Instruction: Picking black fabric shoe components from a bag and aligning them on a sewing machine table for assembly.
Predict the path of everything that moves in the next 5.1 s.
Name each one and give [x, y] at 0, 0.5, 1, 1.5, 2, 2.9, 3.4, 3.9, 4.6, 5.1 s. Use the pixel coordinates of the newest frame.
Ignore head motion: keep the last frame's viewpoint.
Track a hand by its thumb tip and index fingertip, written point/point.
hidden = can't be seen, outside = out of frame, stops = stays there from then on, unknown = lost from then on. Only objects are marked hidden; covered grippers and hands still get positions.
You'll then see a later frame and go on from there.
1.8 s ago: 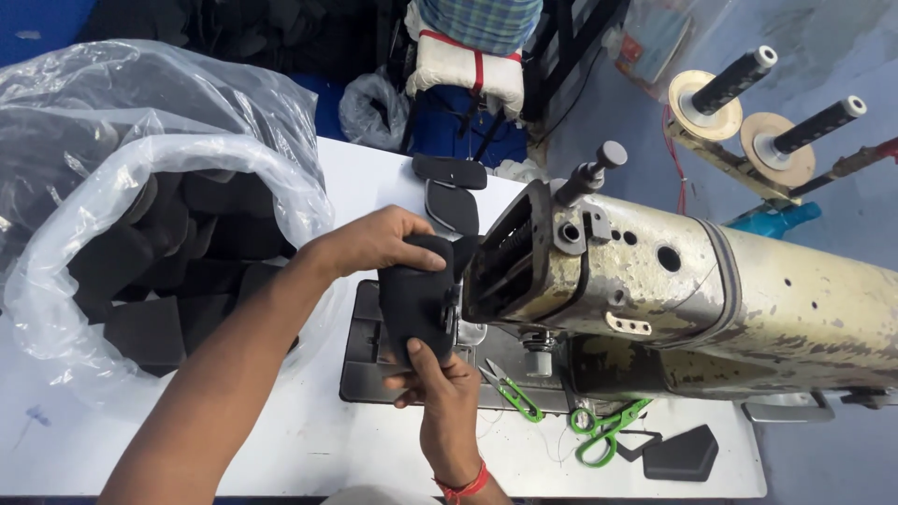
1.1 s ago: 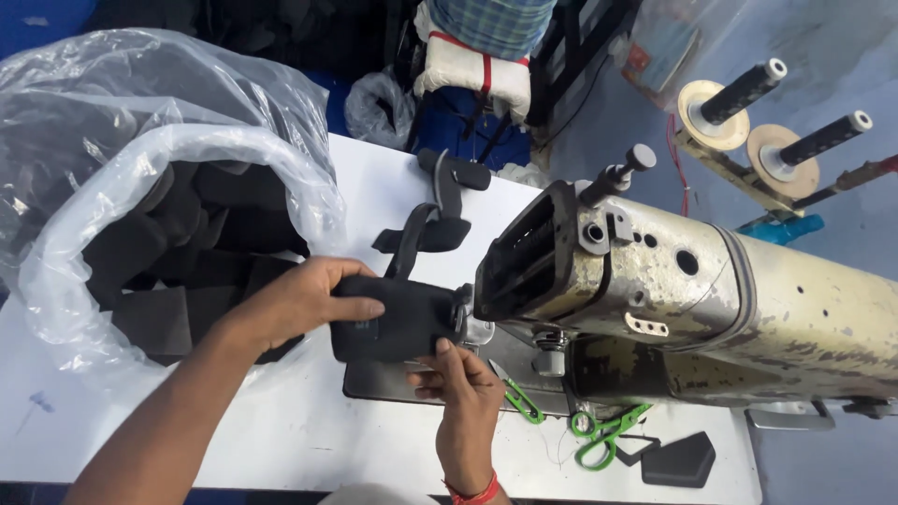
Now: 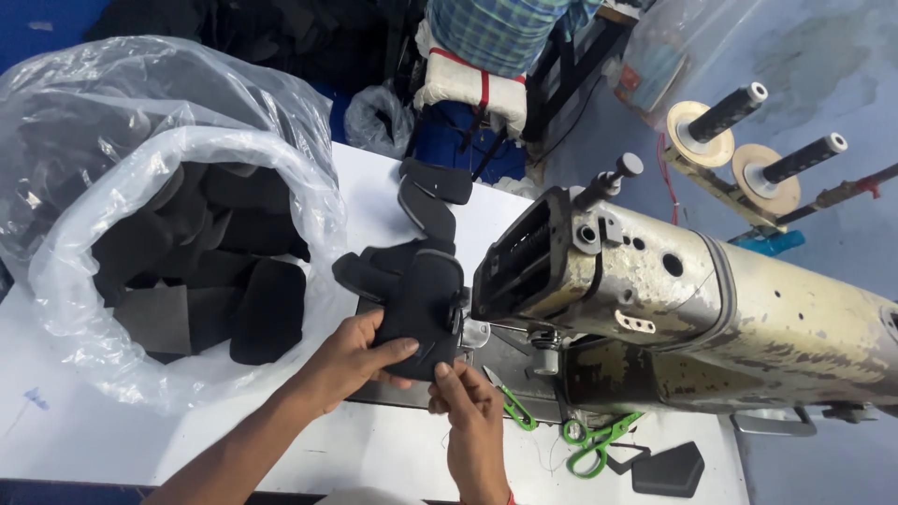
black fabric shoe piece: [268, 311] [268, 311] [258, 325] [409, 394] [413, 394] [426, 391] [430, 352] [440, 343] [442, 295] [401, 321]
left hand: [414, 339]/[415, 339] [398, 279]/[388, 269] [274, 348]/[243, 331] [396, 439]/[379, 340] [387, 380]/[403, 363] [419, 381]/[420, 371] [433, 325]/[434, 324] [440, 308]/[429, 312] [452, 274]/[447, 265] [391, 316]/[394, 299]
right hand: [443, 368]/[431, 378] [401, 383]/[393, 396] [389, 398]/[380, 408] [436, 417]/[433, 387] [484, 413]/[457, 393] [454, 423]/[453, 410] [459, 376]/[451, 381] [454, 371]/[441, 379] [435, 342]/[417, 352] [457, 346]/[437, 355]

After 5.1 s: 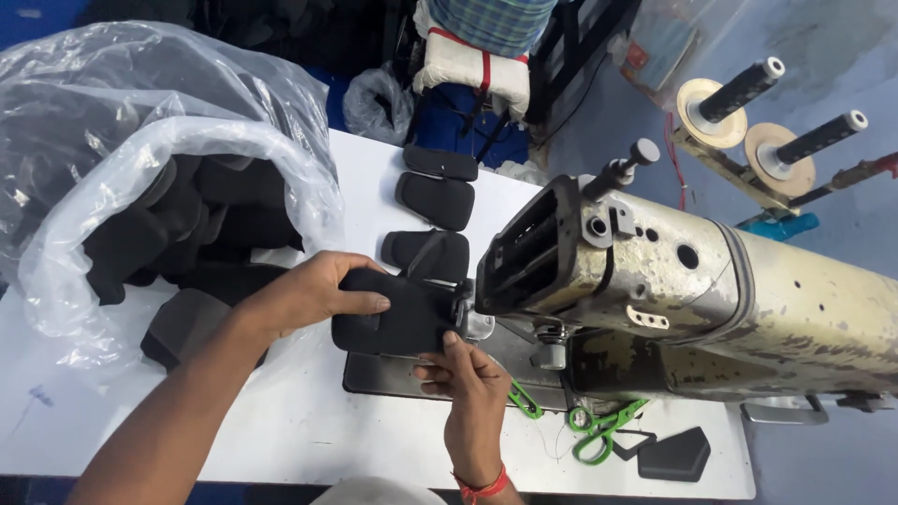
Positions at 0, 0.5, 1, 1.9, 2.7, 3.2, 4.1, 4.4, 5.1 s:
black fabric shoe piece: [396, 314] [415, 350] [425, 311] [432, 297] stops
black fabric shoe piece: [239, 281] [239, 281] [239, 281] [250, 292] [412, 371] [405, 386] [436, 368] [436, 349] [430, 335]
left hand: [386, 309]/[391, 292] [406, 379]/[413, 373] [417, 333]/[424, 335] [272, 299]/[278, 269] [374, 413]/[372, 379] [384, 374]/[394, 348] [432, 353]/[434, 339] [439, 323]/[440, 316] [446, 302]/[449, 292]
right hand: [454, 338]/[434, 348] [451, 351]/[443, 345] [446, 357]/[437, 364] [419, 397]/[414, 397] [441, 385]/[437, 352] [440, 428]/[444, 375] [469, 393]/[466, 397] [466, 373]/[457, 382] [452, 360]/[436, 378]

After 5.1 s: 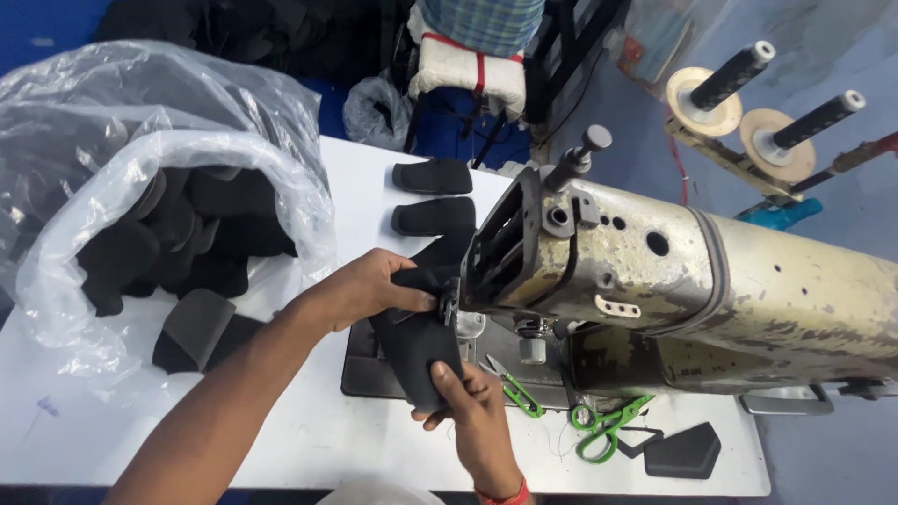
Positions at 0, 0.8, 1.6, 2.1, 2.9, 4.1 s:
black fabric shoe piece: [418, 341] [408, 291] [410, 358] [416, 324] [422, 303] [422, 303]
black fabric shoe piece with grey flap: [203, 332] [203, 332] [203, 332] [203, 332] [203, 332] [400, 418]
left hand: [431, 308]/[436, 298] [413, 274]/[417, 258] [392, 383]/[401, 362] [406, 347]/[410, 332] [284, 293]/[265, 278] [357, 437]/[379, 401]
right hand: [438, 366]/[424, 384] [430, 341]/[414, 353] [444, 354]/[432, 352] [432, 370]/[423, 381] [422, 401]/[414, 405] [436, 392]/[434, 355]

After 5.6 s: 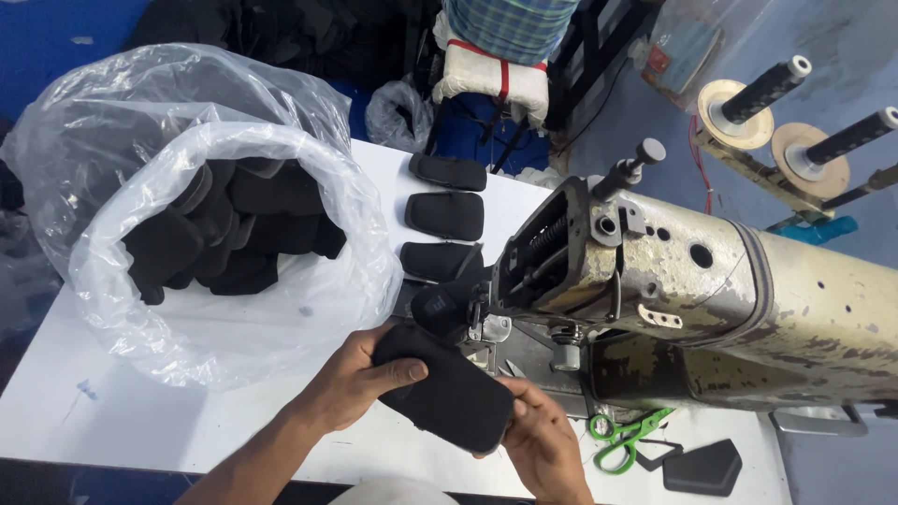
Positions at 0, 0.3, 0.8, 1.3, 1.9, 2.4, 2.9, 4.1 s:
black fabric shoe piece with grey flap: [443, 389] [446, 395] [452, 385] [455, 351] [443, 343] [448, 312] [415, 302] [440, 322]
left hand: [421, 370]/[430, 355] [430, 382]/[435, 367] [449, 375]/[448, 361] [453, 321]/[459, 324] [459, 309]/[461, 306] [471, 284]/[475, 276] [410, 290]/[416, 277] [433, 342]/[435, 336]
right hand: [519, 401]/[488, 388] [507, 404]/[486, 388] [492, 402]/[474, 409] [483, 375]/[472, 389] [462, 372]/[446, 388] [450, 349]/[436, 359] [459, 347]/[442, 360] [463, 363]/[455, 382]

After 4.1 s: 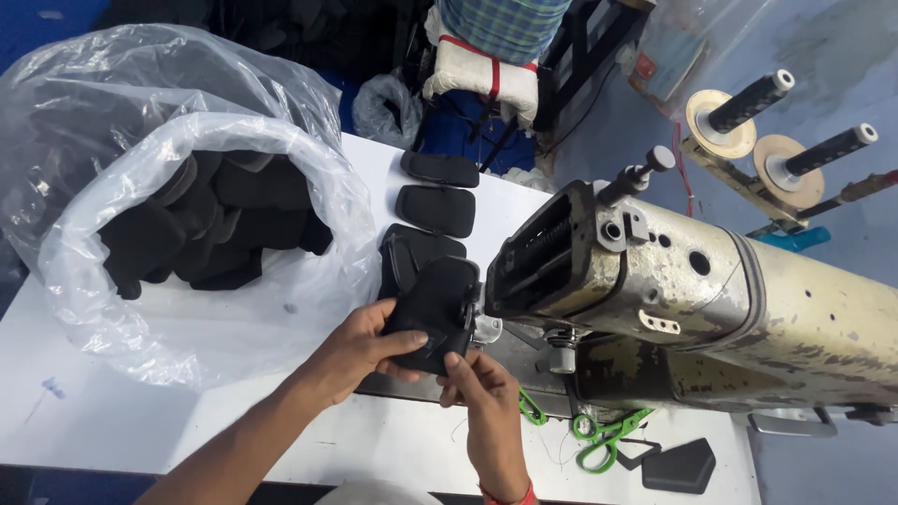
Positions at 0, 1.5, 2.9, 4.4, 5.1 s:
black fabric shoe piece with grey flap: [431, 316] [425, 239] stops
black fabric shoe piece: hidden [222, 278] [393, 420] [449, 345] [444, 321]
left hand: [424, 336]/[424, 330] [267, 321]/[288, 278] [374, 388]/[391, 351] [447, 314]/[448, 310] [452, 291]/[460, 280]
right hand: [453, 357]/[445, 376] [431, 422]/[424, 425] [435, 414]/[435, 386] [478, 360]/[459, 373] [452, 350]/[434, 359]

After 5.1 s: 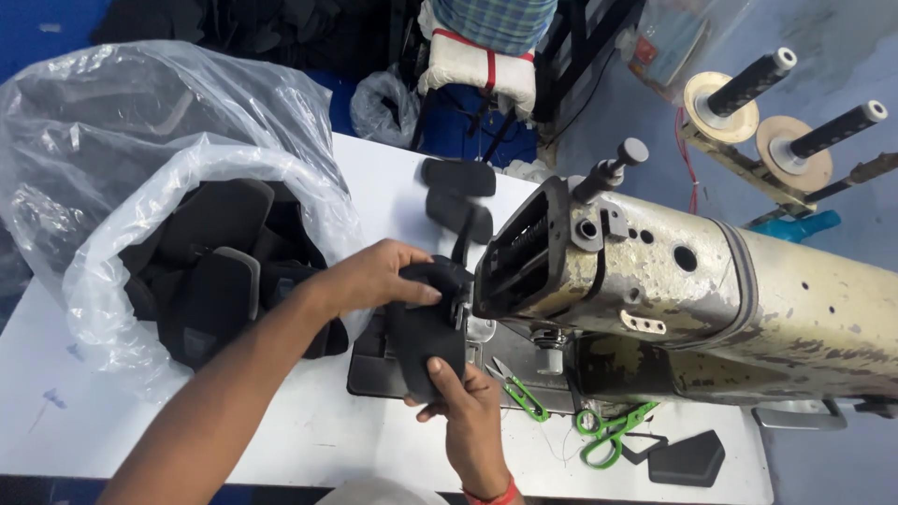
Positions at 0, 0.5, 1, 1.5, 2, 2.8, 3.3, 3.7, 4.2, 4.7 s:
black fabric shoe piece: [427, 331] [428, 293] [396, 323] [418, 348] [430, 309] [436, 293] stops
black fabric shoe piece: [213, 306] [213, 306] [213, 306] [213, 306] [213, 306] [220, 299] [382, 372] [422, 378] [429, 387] [436, 357]
left hand: [436, 300]/[447, 288] [435, 265]/[442, 251] [377, 325]/[383, 305] [406, 373]/[412, 349] [424, 338]/[425, 311] [263, 328]/[200, 280] [360, 410]/[368, 329] [395, 382]/[408, 342] [431, 368]/[428, 356] [439, 340]/[438, 322]
right hand: [437, 360]/[420, 370] [431, 341]/[414, 352] [443, 345]/[425, 359] [451, 357]/[440, 352] [450, 359]/[442, 377] [432, 392]/[424, 399] [456, 382]/[427, 381] [469, 401]/[470, 387] [473, 402]/[457, 415] [469, 386]/[458, 380]

